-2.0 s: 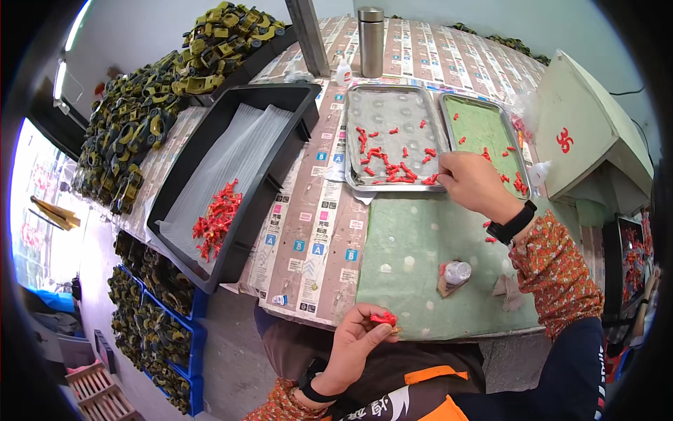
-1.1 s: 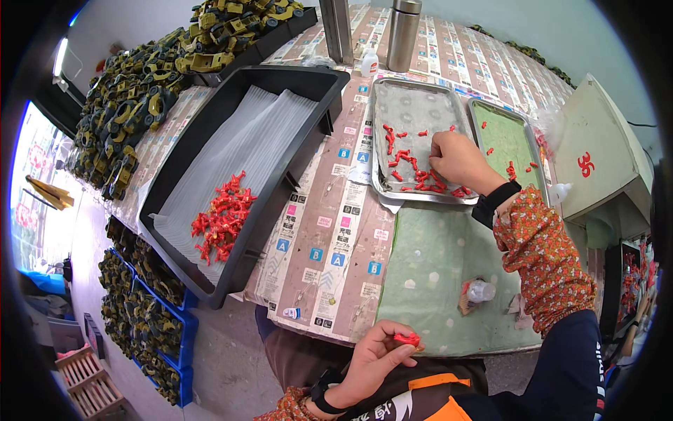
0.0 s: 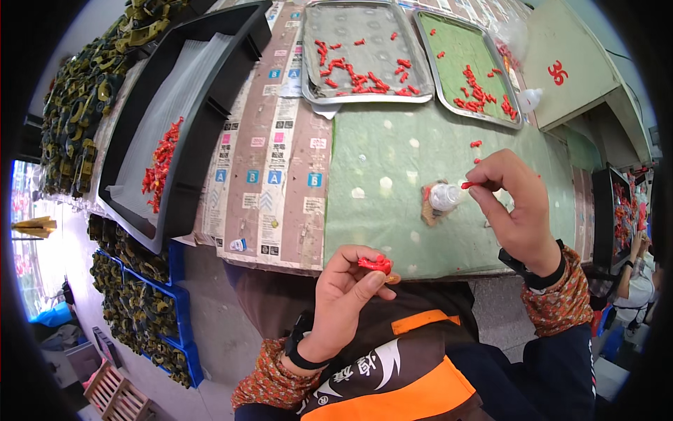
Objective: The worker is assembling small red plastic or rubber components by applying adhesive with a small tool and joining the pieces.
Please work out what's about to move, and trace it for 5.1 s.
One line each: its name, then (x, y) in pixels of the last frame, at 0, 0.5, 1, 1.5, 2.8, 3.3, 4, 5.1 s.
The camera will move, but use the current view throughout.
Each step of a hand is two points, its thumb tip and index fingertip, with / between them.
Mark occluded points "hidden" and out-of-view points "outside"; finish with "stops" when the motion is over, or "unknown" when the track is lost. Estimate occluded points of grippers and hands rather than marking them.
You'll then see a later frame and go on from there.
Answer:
red toy figure body: (376, 265) (382, 262) (385, 257) (390, 244) (383, 273) (390, 275) (399, 274) (391, 252)
small red toy limb: (466, 185) (453, 189) (468, 180) (471, 189) (397, 263) (400, 265) (402, 266) (408, 241)
left hand: (378, 274)/(376, 259) (384, 272)/(383, 254) (387, 268)/(387, 250) (388, 252)/(390, 238) (390, 277)/(378, 263) (396, 275)/(384, 264) (401, 276)/(392, 268) (395, 258)/(394, 244)
right hand: (478, 189)/(476, 180) (471, 197)/(465, 182) (483, 189)/(480, 175) (484, 195)/(484, 185) (413, 265)/(413, 258) (414, 264)/(410, 256) (415, 261)/(418, 257) (415, 239)/(413, 237)

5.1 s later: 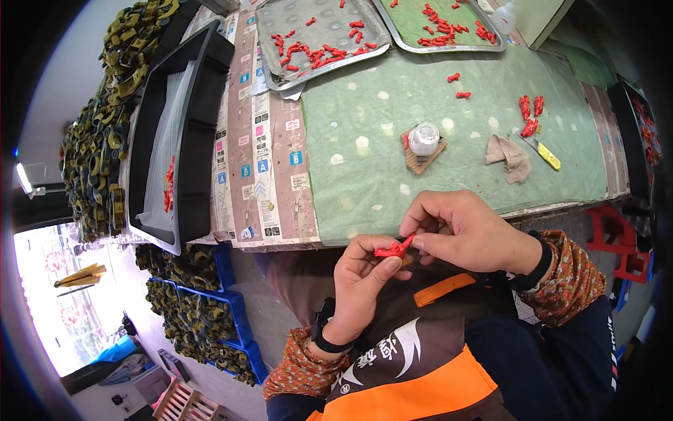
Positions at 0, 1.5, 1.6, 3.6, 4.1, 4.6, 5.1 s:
red toy figure body: (391, 252) (398, 253) (398, 253) (399, 255) (395, 256) (407, 257) (412, 268)
small red toy limb: (408, 241) (408, 247) (408, 247) (409, 248) (415, 245) (417, 248) (419, 260)
left hand: (395, 258)/(393, 244) (394, 256)/(400, 248) (394, 256)/(400, 248) (396, 257)/(401, 254) (402, 265)/(390, 239) (398, 261)/(398, 257) (400, 269)/(401, 277)
right hand: (415, 238)/(412, 237) (419, 243)/(419, 239) (419, 243)/(420, 239) (419, 246)/(421, 242) (425, 251)/(416, 229) (425, 254)/(425, 244) (429, 265)/(434, 259)

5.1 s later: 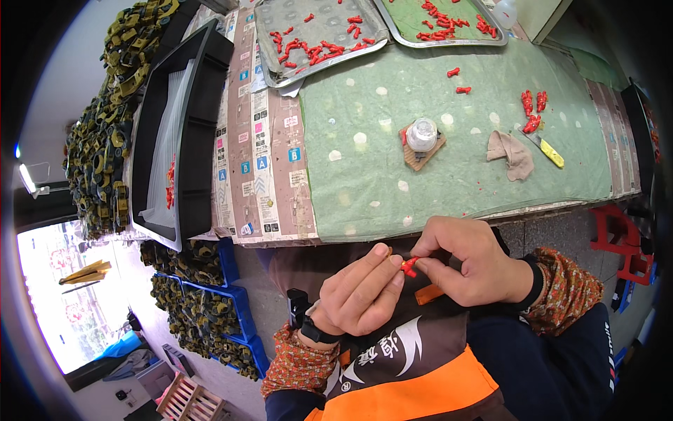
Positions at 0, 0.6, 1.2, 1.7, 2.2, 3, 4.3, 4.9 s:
red toy figure body: (407, 267) (304, 219) hidden hidden hidden hidden hidden hidden
small red toy limb: (413, 260) (307, 202) hidden hidden hidden hidden hidden hidden
red toy figure body: (542, 101) (542, 101) (542, 101) (542, 101) (554, 109) (484, 237) (409, 198) (412, 203)
left hand: (395, 269)/(395, 277) (308, 226)/(284, 224) (174, 187)/(163, 178) (150, 186)/(138, 169) (328, 237)/(324, 212) (465, 242)/(465, 220) (412, 208)/(414, 183) (414, 214)/(417, 188)
right hand: (423, 264)/(428, 258) (450, 225)/(443, 207) (540, 149)/(538, 146) (557, 113)/(551, 100) (548, 115)/(553, 109) (498, 252)/(504, 231) (475, 63)/(472, 60) (473, 93)/(471, 89)

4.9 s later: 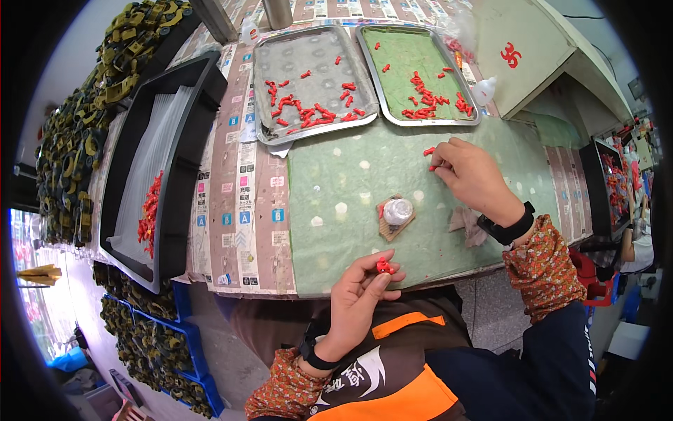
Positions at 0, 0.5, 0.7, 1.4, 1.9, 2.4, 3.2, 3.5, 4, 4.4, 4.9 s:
small red toy limb: (412, 101) (412, 101) (412, 101) (412, 101) (412, 101) (419, 128) (432, 194) (417, 210) (414, 205) (421, 206) (424, 231)
left hand: (385, 275)/(387, 252) (382, 275)/(385, 256) (384, 277)/(386, 257) (387, 286)/(392, 267) (386, 287)/(392, 268) (387, 285)/(390, 266) (387, 277)/(385, 258) (380, 278)/(380, 260) (377, 284)/(378, 269) stops
right hand: (443, 169)/(442, 165) (444, 174)/(443, 167) (446, 132)/(445, 127) (433, 83)/(431, 76) (423, 87)/(423, 85) (406, 98)/(409, 96) (438, 200)/(438, 192) (428, 211)/(425, 203) (429, 211)/(419, 199) (428, 207)/(428, 205) (433, 227)/(428, 228)

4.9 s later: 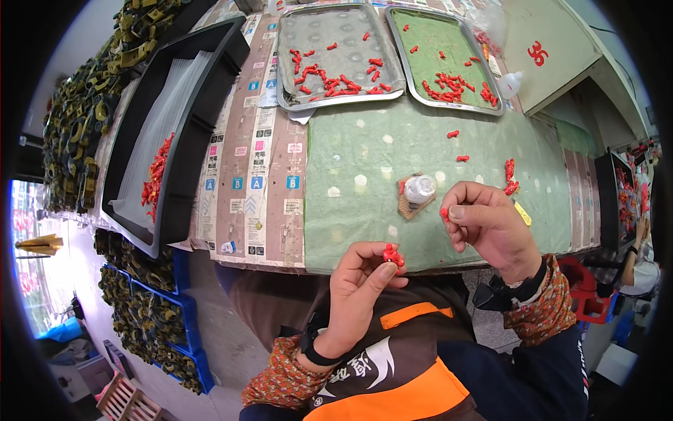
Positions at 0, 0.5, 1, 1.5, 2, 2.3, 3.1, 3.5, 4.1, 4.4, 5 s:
red toy figure body: (393, 256) (384, 264) (382, 274) (385, 280) (386, 285) (385, 284) (386, 287) (387, 289) (388, 298) (389, 304) (390, 308)
small red toy limb: (445, 214) (405, 260) (392, 273) (393, 281) hidden hidden hidden hidden hidden hidden hidden
left hand: (389, 265)/(389, 248) (384, 274)/(378, 256) (382, 283)/(374, 268) (383, 284)/(383, 277) (376, 283)/(383, 279) (375, 283)/(381, 278) (376, 288)/(381, 283) (378, 290)/(382, 286) (376, 301)/(382, 293) (376, 304)/(383, 299) (376, 307)/(384, 301)
right hand: (456, 208)/(450, 210) (415, 260)/(414, 253) (399, 276)/(401, 268) (400, 284)/(403, 278) (395, 286)/(401, 283) (396, 282)/(399, 281) (395, 284)/(400, 283) (396, 288)/(400, 285) (397, 298)/(403, 295) (397, 300)/(403, 299) (396, 304)/(402, 301)

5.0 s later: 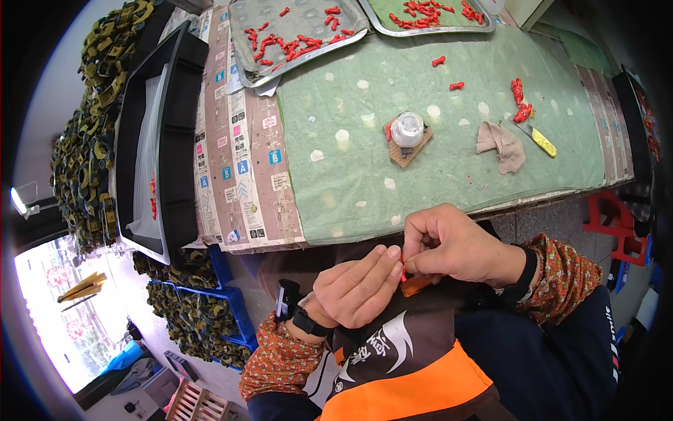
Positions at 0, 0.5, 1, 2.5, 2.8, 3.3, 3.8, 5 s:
red toy figure body: (403, 273) (393, 247) (392, 249) (359, 226) (363, 226) (368, 223) (369, 224) (362, 230)
small red toy limb: hidden (404, 243) (402, 244) (370, 228) (375, 228) (380, 228) (382, 231) (375, 225)
white glue squeeze bottle: (493, 4) (493, 4) (493, 4) outside (514, 16) (455, 128) (450, 125) outside
left hand: (387, 272)/(394, 266) (394, 259)/(387, 243) (390, 260)/(385, 246) (356, 233)/(355, 220) (358, 233)/(356, 220) (364, 233)/(364, 218) (365, 233)/(369, 218) (364, 235)/(359, 218)
right hand: (408, 267)/(415, 264) (413, 245)/(410, 237) (415, 249)/(413, 237) (486, 3)/(493, 2) (510, 35)/(516, 22) (478, 147)/(460, 111) (479, 136)/(461, 108) outside

